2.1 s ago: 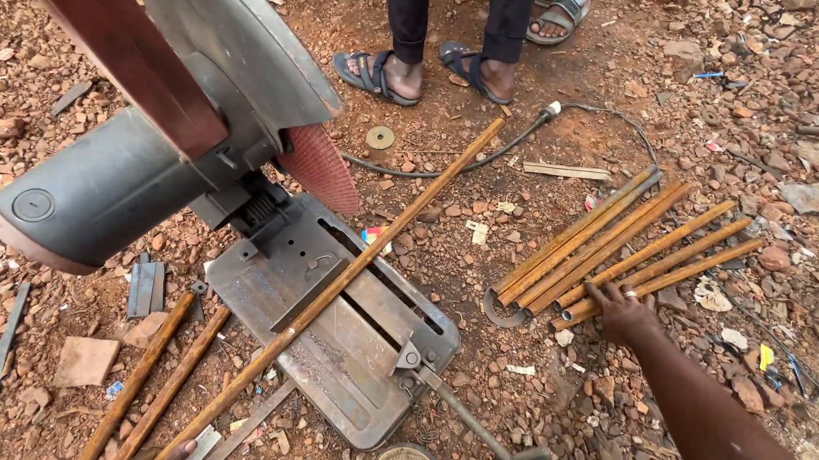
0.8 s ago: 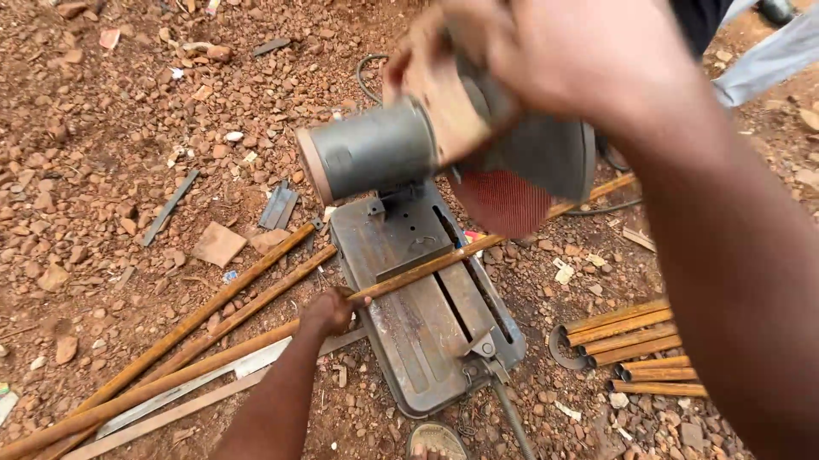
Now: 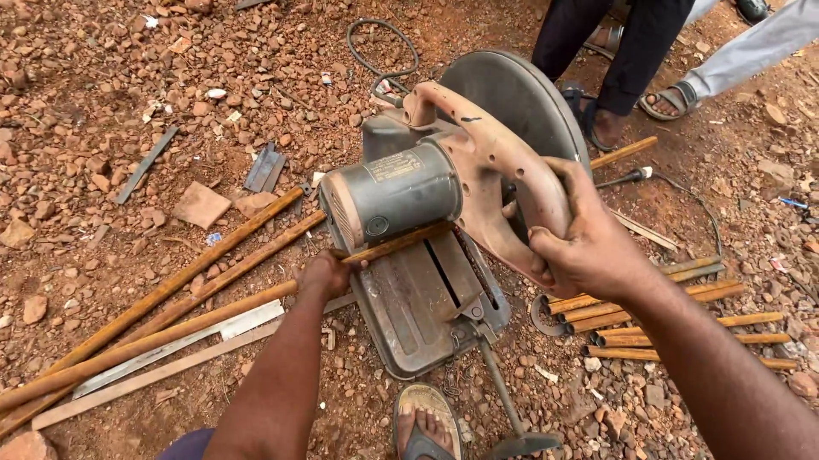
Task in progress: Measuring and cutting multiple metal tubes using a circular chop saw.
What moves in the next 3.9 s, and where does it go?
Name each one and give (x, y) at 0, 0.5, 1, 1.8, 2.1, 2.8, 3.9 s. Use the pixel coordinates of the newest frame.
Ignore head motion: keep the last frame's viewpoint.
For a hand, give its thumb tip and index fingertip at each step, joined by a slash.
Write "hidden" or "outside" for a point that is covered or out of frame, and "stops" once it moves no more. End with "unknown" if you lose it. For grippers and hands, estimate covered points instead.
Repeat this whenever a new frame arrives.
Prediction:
chop saw with red cutting disc: (467, 176) (464, 172) (462, 175) (462, 176) (465, 177) (469, 189) (470, 154)
long rusty metal tube: (320, 276) (316, 276) (315, 276) (316, 276) (317, 276) (310, 281) (287, 290)
right hand: (534, 235)/(537, 166) (537, 232)/(537, 160) (533, 236)/(538, 165) (531, 239)/(533, 171) (535, 247)/(537, 175) (537, 272)/(547, 197) (538, 200)/(552, 102)

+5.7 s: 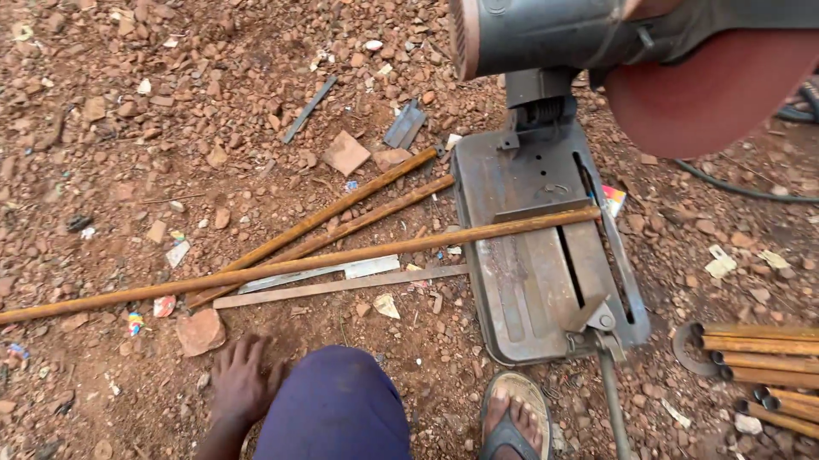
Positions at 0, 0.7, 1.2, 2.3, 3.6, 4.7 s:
tape measure: hidden (260, 367) (376, 268) (448, 237) (410, 240) (412, 245)
left hand: (288, 360)/(268, 333) (260, 375)/(257, 369) (382, 253)/(377, 249) (322, 255)/(315, 251) (255, 270)/(244, 271) (253, 274)/(253, 271)
right hand: outside/(746, 427) (424, 374)/(417, 357) (400, 276)/(398, 271) (595, 214)/(606, 214) (276, 280)/(281, 275) (281, 291)/(285, 282)

